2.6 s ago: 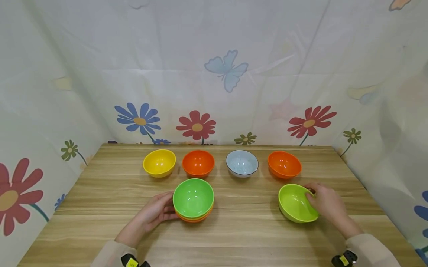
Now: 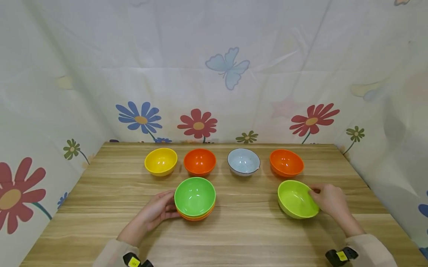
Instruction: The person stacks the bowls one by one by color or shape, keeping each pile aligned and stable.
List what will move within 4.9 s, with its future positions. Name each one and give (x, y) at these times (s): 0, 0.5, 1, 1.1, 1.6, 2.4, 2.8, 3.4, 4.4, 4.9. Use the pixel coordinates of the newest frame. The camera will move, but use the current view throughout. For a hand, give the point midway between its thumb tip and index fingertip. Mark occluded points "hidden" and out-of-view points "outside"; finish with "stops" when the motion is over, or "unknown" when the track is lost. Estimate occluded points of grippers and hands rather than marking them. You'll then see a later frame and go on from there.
lime green bowl: (298, 200) (289, 197) (277, 195) (274, 194) (263, 192) (244, 179) (236, 176) (218, 176) (198, 188) (196, 191)
right hand: (310, 188) (300, 186) (287, 182) (284, 181) (273, 177) (256, 164) (248, 160) (230, 159) (212, 169) (208, 172)

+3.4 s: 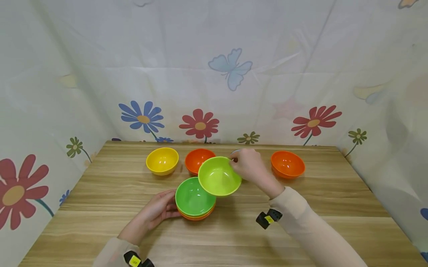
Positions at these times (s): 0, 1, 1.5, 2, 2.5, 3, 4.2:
lime green bowl: (219, 177) (199, 188) (197, 190) (195, 192) stops
right hand: (232, 160) (213, 169) (210, 172) stops

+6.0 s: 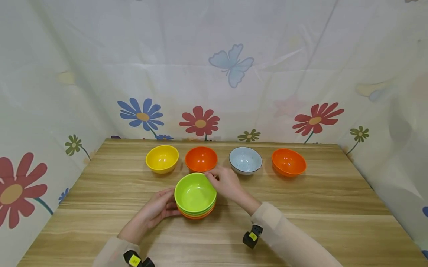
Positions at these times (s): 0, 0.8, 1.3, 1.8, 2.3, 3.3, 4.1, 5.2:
left hand: (185, 187) (185, 187) (185, 187) (185, 187) (185, 187) (185, 188) (166, 177) (146, 165)
right hand: (210, 175) (215, 175) (216, 181) stops

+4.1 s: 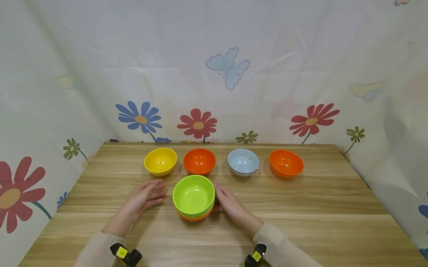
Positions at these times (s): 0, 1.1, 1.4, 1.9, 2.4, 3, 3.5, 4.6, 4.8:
left hand: (164, 179) (144, 168) (145, 166) (150, 159) stops

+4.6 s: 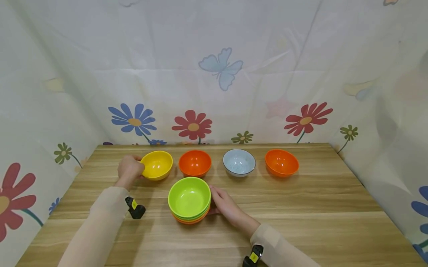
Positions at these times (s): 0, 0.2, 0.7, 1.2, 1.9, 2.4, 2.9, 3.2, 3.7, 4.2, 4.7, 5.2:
yellow bowl: (156, 165) (156, 166) (155, 168) (152, 170) (155, 169) (163, 173) (176, 180) (184, 185) (188, 191) (189, 194) stops
left hand: (147, 163) (147, 163) (146, 160) (145, 159) (151, 155) (161, 157) (175, 163) (182, 167) (186, 172) (187, 176) stops

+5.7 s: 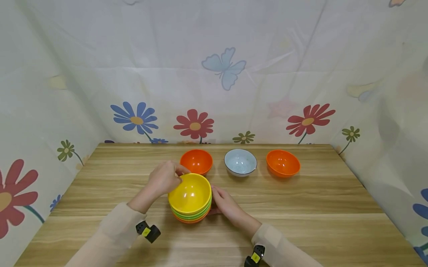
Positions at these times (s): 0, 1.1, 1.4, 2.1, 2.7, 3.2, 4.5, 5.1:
left hand: (189, 176) (188, 168) (184, 159) (178, 152) (183, 155) (187, 158) stops

